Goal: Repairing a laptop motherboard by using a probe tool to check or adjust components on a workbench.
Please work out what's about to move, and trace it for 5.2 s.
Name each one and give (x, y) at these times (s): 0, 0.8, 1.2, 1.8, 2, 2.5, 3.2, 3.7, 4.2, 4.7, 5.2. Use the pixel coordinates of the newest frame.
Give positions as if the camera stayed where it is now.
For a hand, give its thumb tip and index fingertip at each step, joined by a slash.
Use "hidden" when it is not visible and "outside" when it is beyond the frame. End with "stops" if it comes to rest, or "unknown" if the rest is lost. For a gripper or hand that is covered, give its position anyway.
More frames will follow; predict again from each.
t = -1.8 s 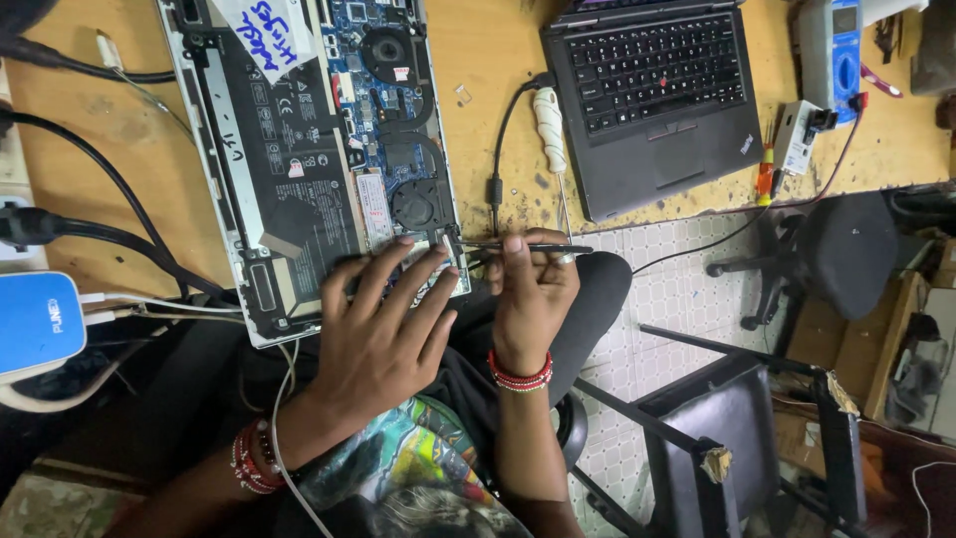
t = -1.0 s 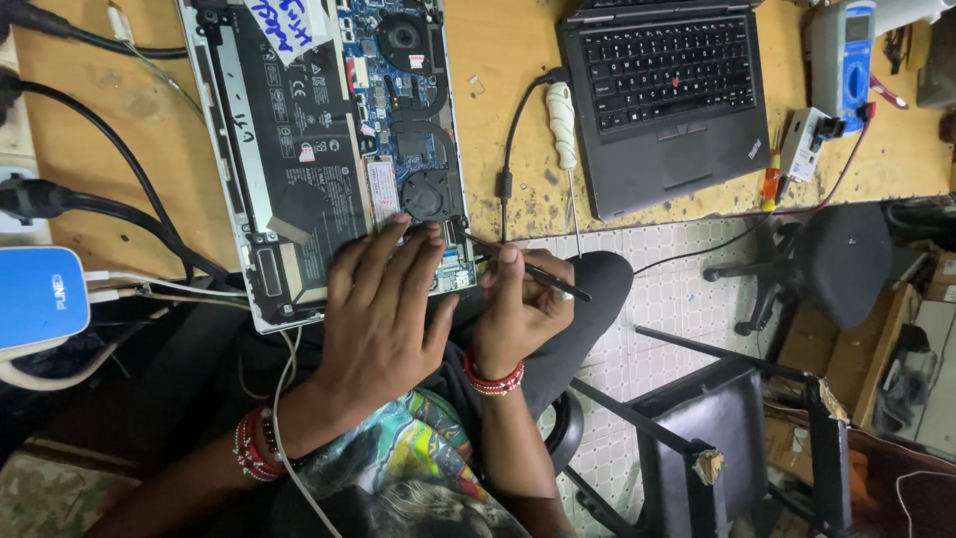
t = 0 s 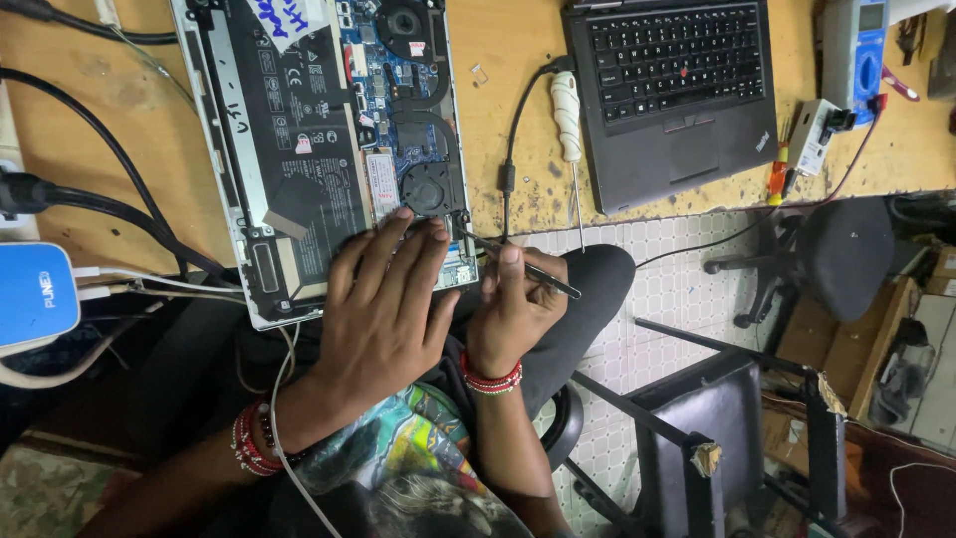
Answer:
black tweezers: (523, 266) (538, 238) (536, 239) (533, 246) (534, 248) (592, 236) (601, 239) (692, 226) (665, 83) (619, 131) (600, 125)
left hand: (465, 287)/(448, 230) (463, 287)/(447, 226) (462, 287)/(446, 228) (462, 289)/(453, 229) (459, 287)/(455, 230) (465, 292)/(463, 237) (451, 392)/(481, 392) (371, 415)/(391, 404) outside outside outside
right hand: (512, 249)/(514, 259) (523, 225)/(526, 232) (521, 225)/(526, 232) (516, 231)/(520, 240) (516, 230)/(520, 241) (580, 219)/(578, 223) (588, 221)/(615, 197) (690, 233)/(732, 204) (637, 94)/(633, 87) (602, 131)/(589, 112) (598, 122)/(576, 105)

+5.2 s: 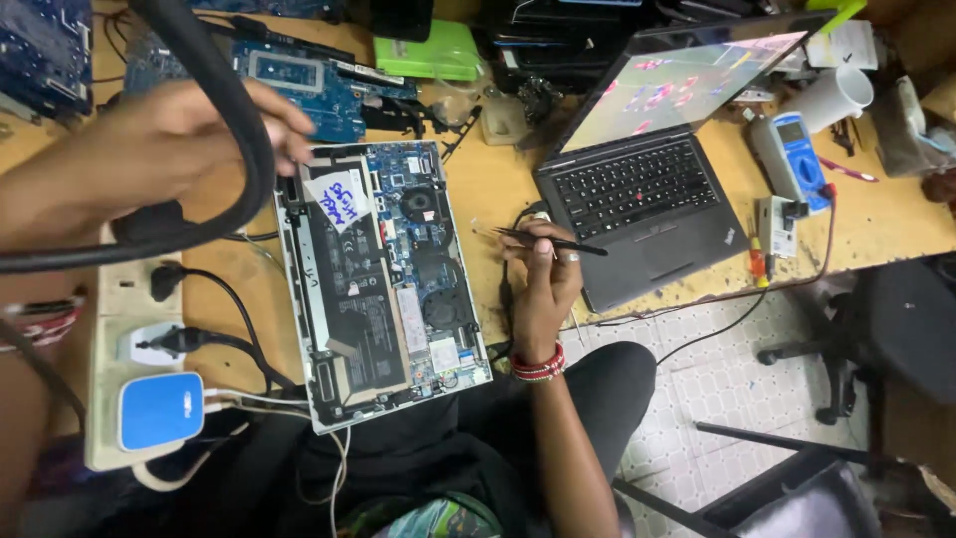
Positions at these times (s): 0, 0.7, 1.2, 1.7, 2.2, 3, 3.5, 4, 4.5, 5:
black tweezers: (551, 242) (492, 152) (497, 168) (496, 169) (490, 172) (483, 177) (488, 172) (492, 170) (485, 172) (485, 177)
left hand: (272, 138)/(306, 136) (363, 230)/(403, 178) (353, 225)/(392, 172) (354, 226)/(389, 178) (354, 227)/(391, 177) (367, 227)/(410, 178) (375, 236)/(419, 181) (370, 236)/(416, 181) (365, 235)/(411, 176) (376, 221)/(416, 168)
right hand: (548, 240)/(533, 231) (472, 162)/(481, 148) (480, 172)/(485, 163) (484, 172)/(489, 170) (478, 177)/(478, 170) (464, 182)/(466, 175) (474, 175)/(478, 167) (476, 172)/(484, 165) (471, 175)/(475, 171) (468, 177)/(467, 176)

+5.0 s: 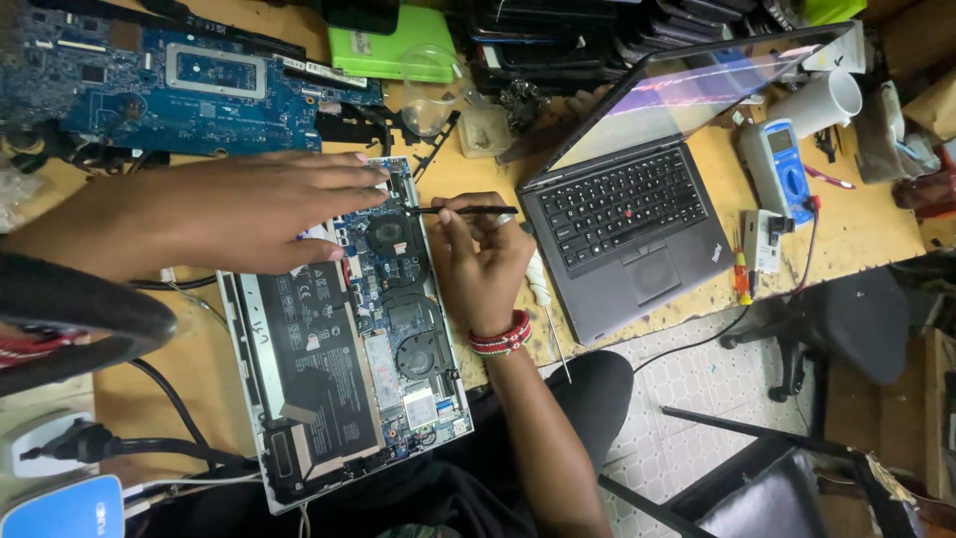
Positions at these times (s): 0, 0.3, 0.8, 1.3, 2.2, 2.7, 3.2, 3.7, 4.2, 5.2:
black tweezers: (465, 211) (465, 211) (471, 210) (470, 203) (482, 191) (483, 189) (482, 185) (480, 183) stops
left hand: (336, 256)/(383, 192) (357, 232)/(397, 185) (363, 217)/(395, 206) (373, 219)/(402, 194) (354, 204)/(391, 193) (380, 202)/(398, 192) (371, 180)/(413, 172) (358, 186)/(401, 178) (350, 190)/(403, 183) (358, 188)/(412, 178)
right hand: (444, 210)/(444, 210) (446, 211)/(445, 208) (451, 207)/(455, 206) (447, 202)/(454, 193) (469, 187)/(474, 182) (467, 189)/(470, 182) (466, 183)/(474, 178) (462, 184)/(469, 177) (459, 185)/(466, 177) (455, 186)/(460, 178)

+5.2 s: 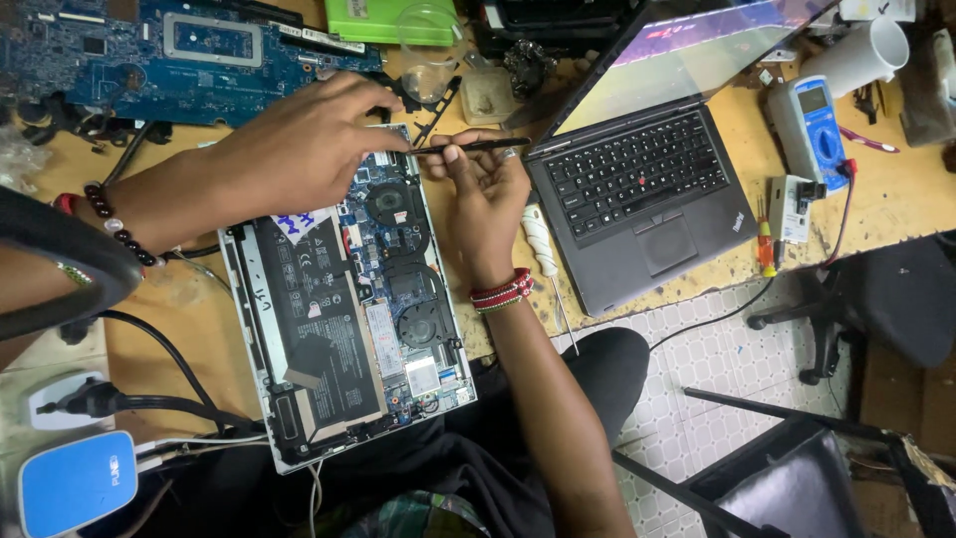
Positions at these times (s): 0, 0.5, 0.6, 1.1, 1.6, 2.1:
left hand: (352, 155)/(406, 144) (349, 159)/(388, 147) (345, 168)/(388, 155) (345, 174)/(391, 157) (347, 185)/(385, 167) (364, 193)/(392, 172)

